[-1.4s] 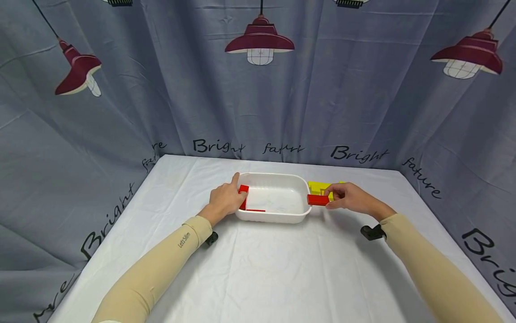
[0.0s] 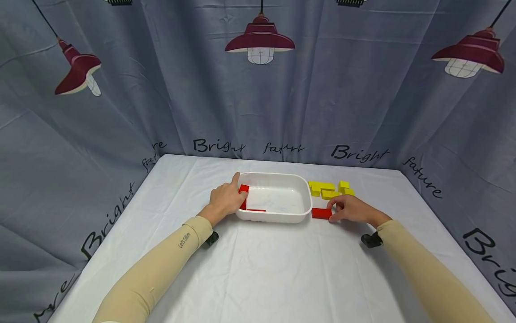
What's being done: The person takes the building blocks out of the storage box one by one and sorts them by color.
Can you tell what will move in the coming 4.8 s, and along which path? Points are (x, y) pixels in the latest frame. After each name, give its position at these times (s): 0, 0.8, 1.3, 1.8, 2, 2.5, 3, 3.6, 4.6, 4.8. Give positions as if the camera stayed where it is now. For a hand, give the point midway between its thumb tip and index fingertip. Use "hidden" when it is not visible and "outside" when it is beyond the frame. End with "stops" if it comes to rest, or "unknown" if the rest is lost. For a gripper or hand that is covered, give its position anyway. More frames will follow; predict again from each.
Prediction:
right hand: (334, 215) (332, 216) (333, 216) (333, 214) (334, 210) (329, 200) (314, 190) (288, 185) (264, 184) (263, 185)

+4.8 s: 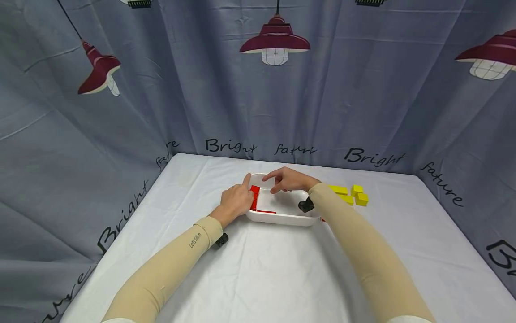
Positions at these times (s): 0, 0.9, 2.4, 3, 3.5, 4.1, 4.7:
red cube block: (255, 190) (255, 190) (266, 199) (267, 199) (269, 195) (278, 194) (295, 194)
right hand: (274, 187) (264, 192) (275, 198) (274, 199) (276, 196) (286, 196) (302, 196)

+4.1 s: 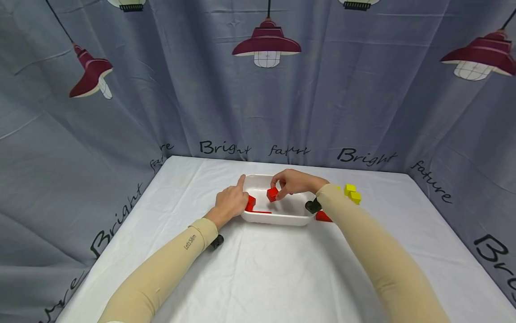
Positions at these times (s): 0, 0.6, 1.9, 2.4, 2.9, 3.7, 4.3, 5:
red cube block: (272, 194) (289, 194) (324, 197) (334, 201) (343, 207) (346, 215) stops
right hand: (280, 196) (296, 195) (330, 198) (341, 202) (350, 208) (353, 216) stops

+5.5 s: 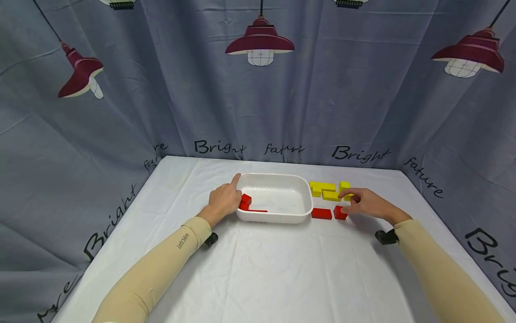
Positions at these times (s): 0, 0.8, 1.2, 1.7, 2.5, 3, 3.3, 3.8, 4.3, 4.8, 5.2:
right hand: (346, 205) (326, 195) (316, 192) (297, 190) (270, 190) (263, 191) (260, 192) (254, 197) (255, 200) (259, 199) (264, 196)

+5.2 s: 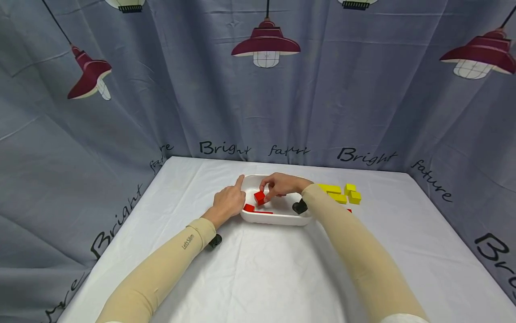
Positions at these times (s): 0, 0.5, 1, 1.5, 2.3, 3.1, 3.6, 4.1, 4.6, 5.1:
red cube block: (260, 197) (273, 195) (296, 191) (324, 191) (355, 200) (366, 210) (365, 215) stops
right hand: (269, 197) (282, 194) (305, 192) (333, 193) (364, 201) (375, 210) (374, 215) (370, 217) stops

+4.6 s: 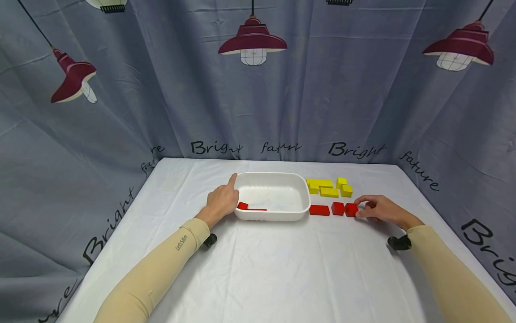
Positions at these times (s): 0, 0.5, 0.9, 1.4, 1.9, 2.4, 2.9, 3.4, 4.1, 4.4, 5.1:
right hand: (360, 210) (361, 210) (358, 205) (350, 196) (327, 190) (301, 191) (287, 192) (277, 196) (270, 206) stops

